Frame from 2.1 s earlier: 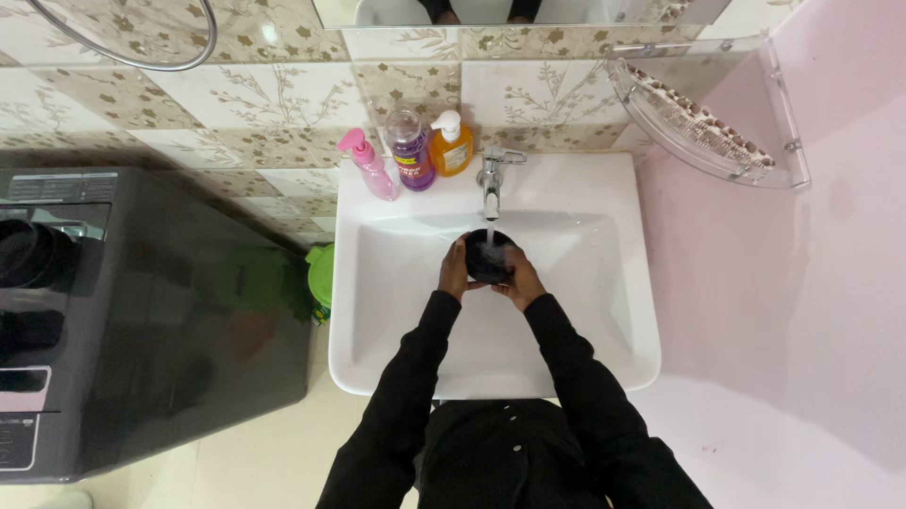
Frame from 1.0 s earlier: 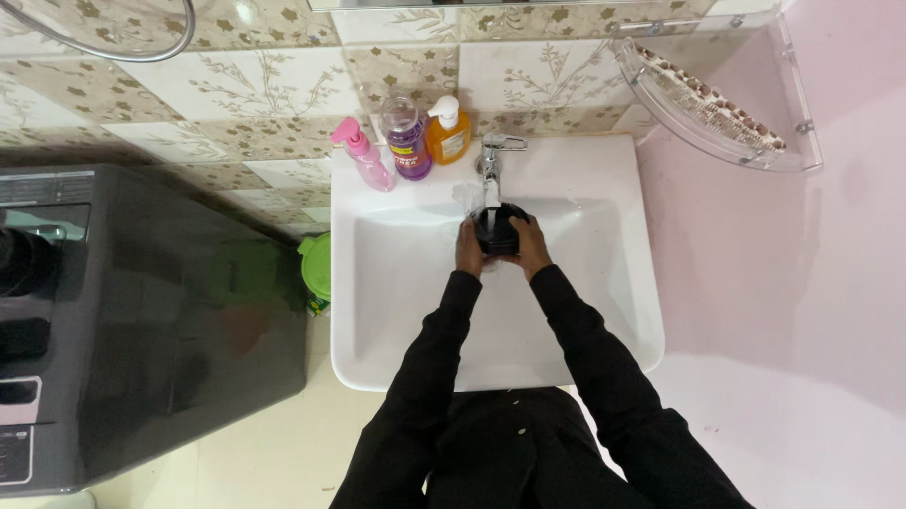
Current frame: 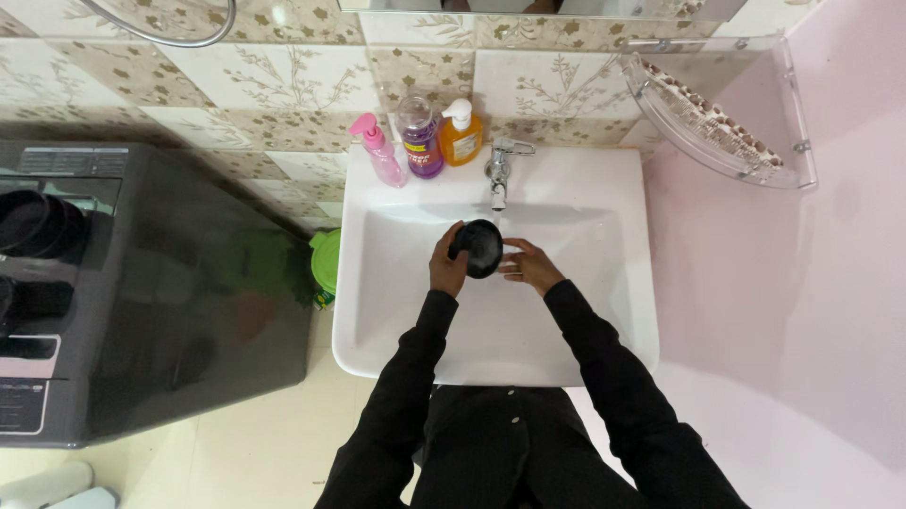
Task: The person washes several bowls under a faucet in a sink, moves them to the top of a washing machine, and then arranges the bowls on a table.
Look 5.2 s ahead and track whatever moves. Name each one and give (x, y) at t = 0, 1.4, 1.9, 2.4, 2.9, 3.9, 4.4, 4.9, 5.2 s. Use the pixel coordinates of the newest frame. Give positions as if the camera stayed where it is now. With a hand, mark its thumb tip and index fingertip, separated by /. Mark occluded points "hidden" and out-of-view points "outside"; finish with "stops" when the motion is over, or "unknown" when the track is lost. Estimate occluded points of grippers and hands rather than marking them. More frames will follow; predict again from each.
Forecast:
small black bowl: (476, 249) (467, 243) (462, 240) (496, 259) (457, 265) (29, 341) (78, 278) (55, 282) (17, 297)
small black bowl: (4, 303) (4, 303) (4, 303) (4, 303) (4, 303) outside (16, 305) (137, 287) (288, 296)
chrome faucet handle: (514, 147) (503, 150) (501, 161) stops
left hand: (462, 255)/(459, 226) (447, 239)/(441, 232) (459, 237)/(438, 226) (515, 290)/(493, 248) (467, 317)/(403, 263) outside (38, 316)/outside (24, 289)/outside (242, 301)/(251, 275)
right hand: (510, 255)/(501, 243) (502, 168)/(513, 163) (507, 196)/(502, 190) (521, 257)/(502, 250) (459, 299)/(445, 249) (6, 326)/outside (51, 330)/(36, 324) (161, 314)/(155, 303) (304, 324)/(298, 309)

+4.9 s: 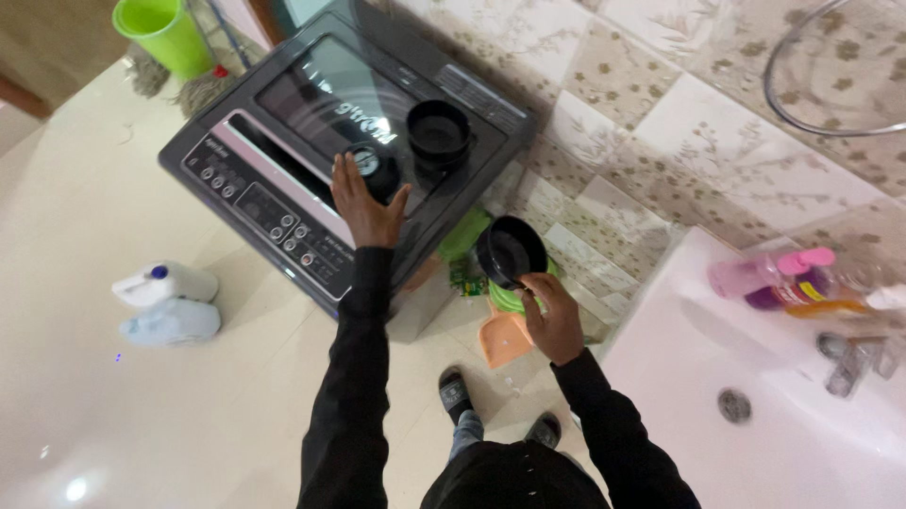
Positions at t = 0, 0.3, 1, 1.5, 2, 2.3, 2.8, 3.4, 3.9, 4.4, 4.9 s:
small black bowl: (369, 170) (340, 165) (340, 165) hidden hidden hidden hidden hidden hidden hidden hidden
small black bowl: (511, 252) (625, 341) (791, 393) (769, 395) (773, 391) (776, 388) (774, 386) (786, 389) (793, 386) (788, 383) (772, 394)
chrome faucet handle: (878, 356) (878, 356) (871, 339) (886, 342) stops
left hand: (408, 187)/(346, 154) (583, 321)/(578, 293) (766, 391)/(758, 360) (737, 379)/(763, 362) (745, 378)/(763, 348) (757, 360)/(759, 356) (747, 353)/(752, 347) (757, 354)/(763, 349) (804, 382)/(806, 356) (777, 400)/(761, 369) (749, 368)/(734, 369)
right hand: (524, 291)/(523, 278) (629, 381)/(628, 363) (859, 352)/(839, 353) (778, 398)/(793, 387) (783, 407)/(785, 386) (803, 395)/(795, 384) (814, 401)/(804, 385) (836, 405)/(813, 388) (787, 385)/(773, 368) (812, 395)/(781, 379) (803, 394)/(787, 380)

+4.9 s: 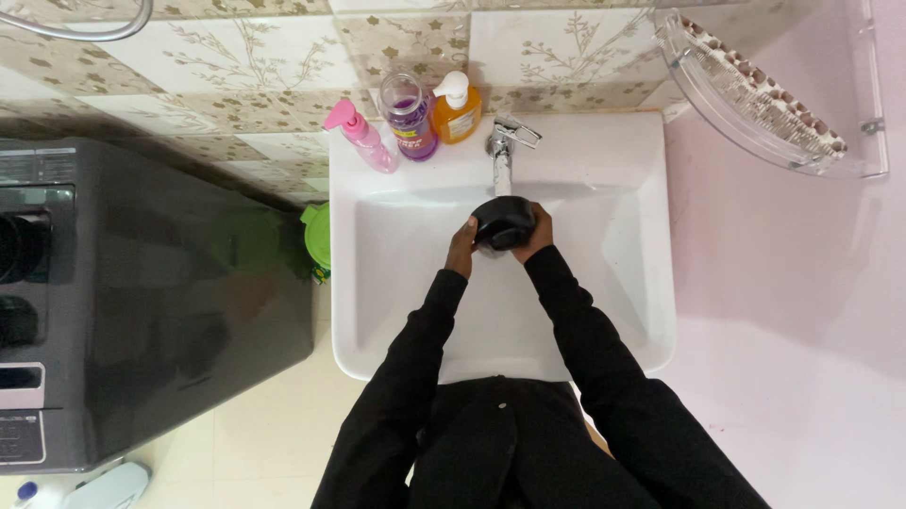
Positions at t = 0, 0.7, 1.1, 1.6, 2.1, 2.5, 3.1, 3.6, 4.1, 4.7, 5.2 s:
small black bowl: (504, 223) (484, 228) (508, 219) (515, 223) (491, 230) (505, 235) (502, 240) (501, 245) (484, 238) (480, 233) (492, 220)
left hand: (468, 219)/(482, 217) (466, 191)/(464, 212) (482, 191)/(486, 208) (499, 196)/(494, 196) (521, 242)/(519, 214) (516, 219)/(509, 200) (518, 223)/(511, 210) (523, 236)/(517, 219) (465, 207)/(463, 205) (450, 207)/(464, 218) (460, 196)/(467, 210)
right hand: (531, 202)/(514, 200) (502, 194)/(487, 201) (528, 214)/(510, 204) (545, 211)/(528, 208) (525, 218)/(506, 217) (524, 214)/(508, 211) (524, 223)/(509, 216) (527, 221)/(509, 215) (481, 200)/(487, 209) (462, 226)/(466, 214) (525, 196)/(507, 195)

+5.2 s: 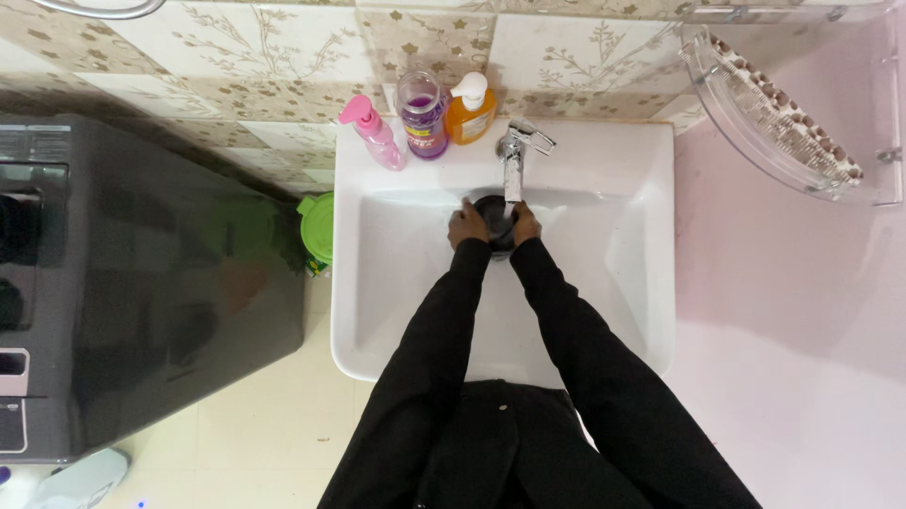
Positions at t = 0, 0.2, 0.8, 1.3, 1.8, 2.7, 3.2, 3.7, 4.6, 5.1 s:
small black bowl: (495, 223) (517, 224) (529, 235) (496, 237) (487, 228) (483, 234) (501, 257) (527, 261) (463, 282) (175, 331)
left hand: (465, 198)/(471, 212) (522, 214)/(507, 197) (533, 228)/(536, 214) (484, 205)/(482, 206) (464, 204)/(470, 212) (487, 258)/(488, 250) (464, 242)/(481, 243) (499, 267)/(495, 251) (441, 284)/(438, 273) (207, 351)/(139, 339)
right hand: (530, 201)/(511, 199) (539, 211)/(521, 206) (546, 219)/(530, 210) (518, 210)/(507, 212) (523, 217)/(511, 215) (540, 181)/(534, 169) (532, 251)/(525, 236) (566, 254)/(544, 238) (491, 281)/(487, 268) (227, 336)/(215, 288)

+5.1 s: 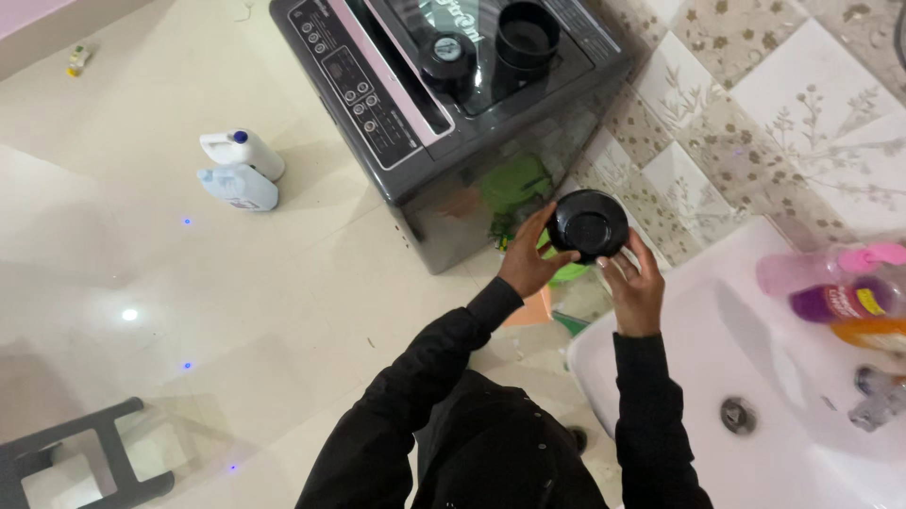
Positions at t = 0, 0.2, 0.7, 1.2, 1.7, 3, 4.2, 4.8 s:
small black bowl: (589, 226) (513, 148) (467, 65) (468, 69) (467, 70) (422, 54) stops
small black bowl: (528, 31) (528, 31) (528, 31) (528, 31) (532, 32) (610, 287) (766, 422) (761, 407)
chrome faucet handle: (896, 396) (896, 396) (896, 396) (896, 396) (896, 396) (896, 396) (905, 382) outside
left hand: (575, 255)/(552, 203) (496, 178)/(459, 123) (442, 75)/(413, 32) (448, 77)/(417, 37) (453, 72)/(413, 31) (596, 273)/(606, 244) (782, 427)/(767, 389) (772, 405)/(760, 371)
right hand: (601, 263)/(627, 229) (511, 177)/(537, 138) (454, 92)/(485, 46) (458, 86)/(482, 40) (490, 63)/(502, 40) (652, 301)/(669, 296) (904, 389)/(865, 381) outside

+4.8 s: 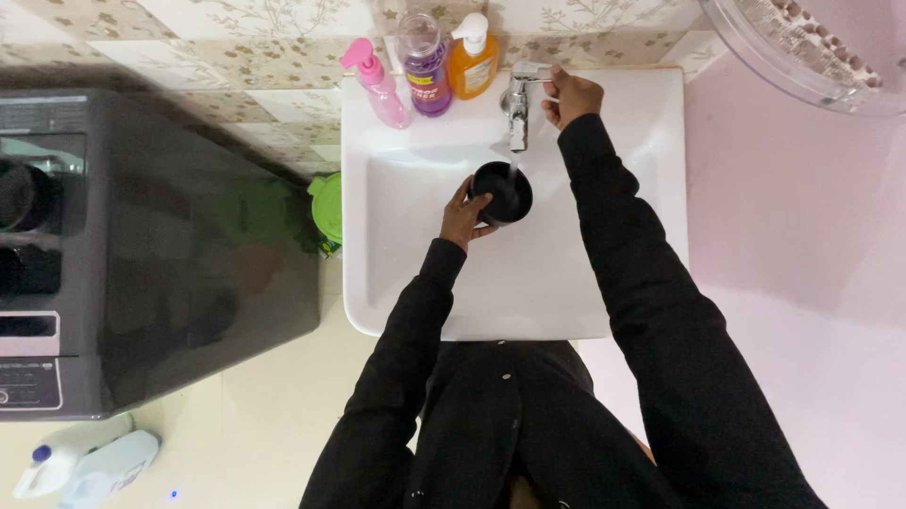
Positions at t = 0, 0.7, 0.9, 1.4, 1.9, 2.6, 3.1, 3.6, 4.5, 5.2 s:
small black bowl: (500, 194) (490, 199) (494, 201) (499, 201) (496, 204) (511, 213) (502, 215) (508, 207) (503, 184) (514, 187)
left hand: (487, 196)/(471, 176) (481, 206)/(463, 188) (484, 207)/(466, 189) (486, 212)/(487, 199) (479, 221)/(470, 182) (494, 221)/(486, 193) (487, 226)/(478, 193) (486, 215)/(483, 184) (490, 190)/(483, 155) (498, 188)/(490, 170)
right hand: (555, 62)/(551, 80) (523, 197)/(523, 199) (516, 200)/(514, 192) (522, 191)/(525, 181) (521, 207)/(524, 185) (527, 189)/(532, 194) (529, 196)/(522, 193) (537, 185)/(531, 186) (521, 175)/(513, 167) (525, 196)/(526, 177)

